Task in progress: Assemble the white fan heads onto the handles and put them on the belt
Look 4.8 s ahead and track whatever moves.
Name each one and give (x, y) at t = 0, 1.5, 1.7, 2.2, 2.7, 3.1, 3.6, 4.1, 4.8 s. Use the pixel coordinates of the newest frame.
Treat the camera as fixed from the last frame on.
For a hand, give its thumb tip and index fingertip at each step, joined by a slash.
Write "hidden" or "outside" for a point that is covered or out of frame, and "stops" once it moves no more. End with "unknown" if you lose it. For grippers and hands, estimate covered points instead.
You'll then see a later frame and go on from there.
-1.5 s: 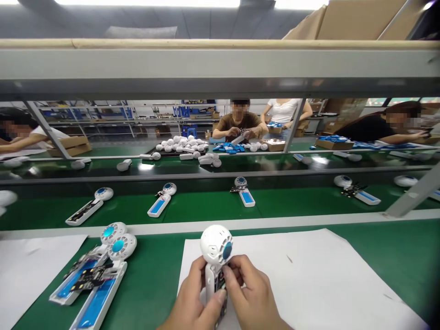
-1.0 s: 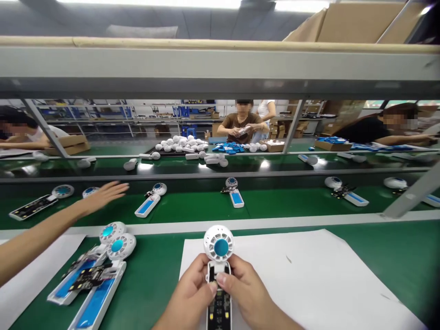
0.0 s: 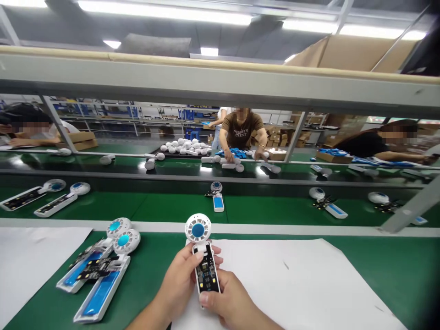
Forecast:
white handheld fan with circuit board: (203, 257) (196, 196) stops
white handheld fan with circuit board: (217, 196) (187, 193) (183, 193) (179, 194) (212, 248) (219, 261) (218, 262) (216, 265) (220, 270)
left hand: (204, 249)/(213, 247) (194, 188)/(188, 180) (194, 190)/(185, 182) (189, 188)/(185, 193) (215, 241)/(208, 239) (217, 254)/(227, 256) (216, 251)/(224, 242) (215, 253)/(219, 244) (219, 263)/(222, 249)

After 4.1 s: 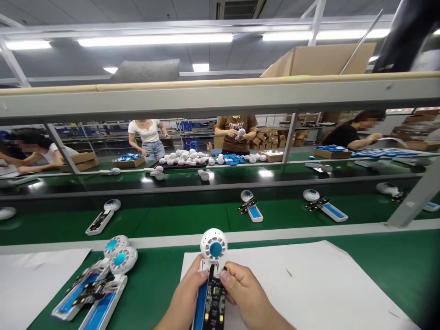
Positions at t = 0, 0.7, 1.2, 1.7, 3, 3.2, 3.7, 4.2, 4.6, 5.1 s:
white handheld fan with circuit board: (212, 280) (215, 286) (212, 283) (212, 287) (205, 262) (201, 269) (211, 266) (211, 267) (209, 265) (181, 211)
left hand: (211, 267)/(216, 257) (213, 277)/(218, 261) (208, 275)/(212, 257) (212, 291)/(213, 259) (201, 261)/(207, 267) (198, 266)/(200, 274) (199, 258)/(199, 278) (201, 264)/(202, 269) (206, 261)/(204, 272) (185, 201)/(181, 201)
right hand: (220, 272)/(223, 290) (224, 288)/(217, 289) (224, 284)/(217, 298) (223, 283)/(224, 285) (208, 296)/(206, 292) (207, 302)/(208, 299) (212, 291)/(209, 291) (209, 306)/(204, 289) (205, 298)/(203, 287) (204, 283)/(206, 286)

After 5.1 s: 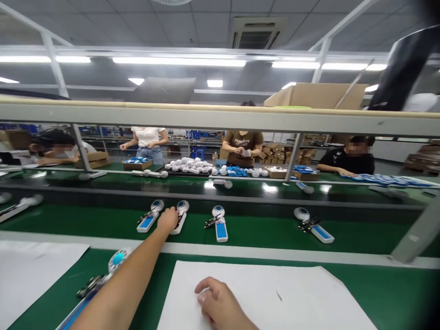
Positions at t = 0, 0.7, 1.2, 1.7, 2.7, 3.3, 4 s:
white handheld fan with circuit board: (179, 217) (158, 216) stops
white handheld fan with circuit board: (220, 224) (212, 225) (201, 276) (191, 291) (199, 286) (201, 288) (203, 299)
left hand: (184, 208)/(181, 207) (210, 223)/(207, 228) (207, 289)/(216, 267) (194, 259)/(210, 276) (203, 274)/(209, 267) (202, 280)/(208, 267) (201, 299)/(211, 275)
right hand: (192, 291)/(194, 295) (218, 266)/(211, 270) unknown

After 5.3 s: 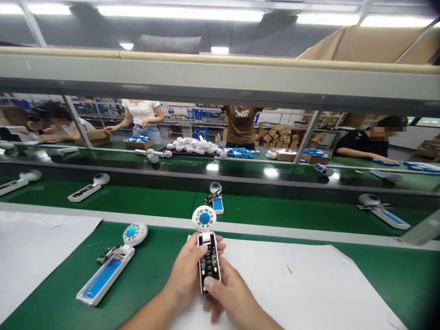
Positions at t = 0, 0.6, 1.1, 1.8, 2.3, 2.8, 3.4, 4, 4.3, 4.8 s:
white handheld fan with circuit board: (208, 249) (211, 245) (237, 210) (230, 208) (245, 262) (225, 259) (224, 254) (223, 257) (222, 255) (227, 261)
left hand: (211, 245)/(217, 239) (204, 237)/(216, 234) (162, 224)/(162, 219) (226, 212)/(224, 211) (247, 281)/(242, 271) (226, 256)/(225, 233) (217, 266)/(232, 260) (220, 271)/(233, 254) (219, 268)/(226, 253) (225, 260)/(226, 243)
right hand: (207, 277)/(205, 263) (209, 273)/(210, 277) (239, 233)/(238, 234) (244, 229)/(238, 225) (247, 236)/(253, 221) (233, 250)/(224, 233) (236, 263)/(224, 249) (238, 268)/(225, 252) (235, 266)/(223, 249) (225, 252)/(223, 252)

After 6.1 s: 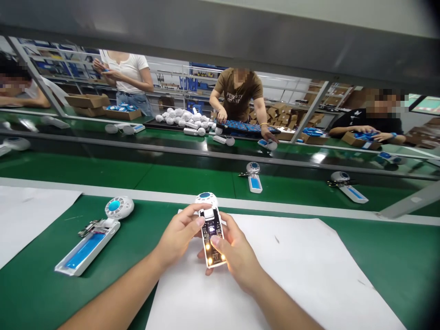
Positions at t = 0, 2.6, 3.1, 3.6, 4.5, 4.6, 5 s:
white handheld fan with circuit board: (211, 231) (107, 149) stops
white handheld fan with circuit board: (254, 177) (235, 190) (223, 221) (221, 230) (224, 235) (224, 237) (217, 230)
left hand: (205, 217)/(209, 209) (221, 180)/(212, 182) (208, 204)/(209, 202) (216, 212)/(215, 201) (219, 236)/(213, 211) (217, 236)/(213, 210) (212, 229)/(208, 204)
right hand: (211, 233)/(211, 215) (219, 214)/(223, 200) (216, 222)/(217, 229) (224, 221)/(218, 223) (226, 228)/(221, 215) (227, 227)/(223, 211) (223, 226)/(220, 230)

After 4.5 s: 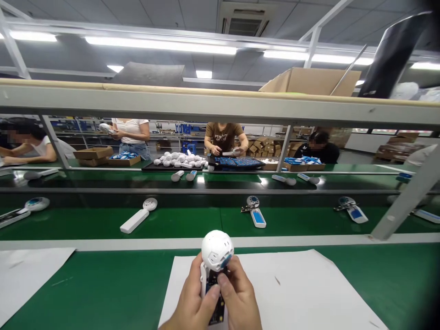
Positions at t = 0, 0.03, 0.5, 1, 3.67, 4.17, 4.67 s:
white handheld fan with circuit board: (216, 276) (216, 278) (211, 272) (216, 277) (205, 256) (202, 262) (205, 264)
right hand: (221, 270)/(216, 257) (221, 269)/(219, 253) (218, 269)/(217, 275) (216, 278)/(206, 266) (204, 308)/(204, 289) (202, 296)/(203, 289) (205, 309)/(205, 296)

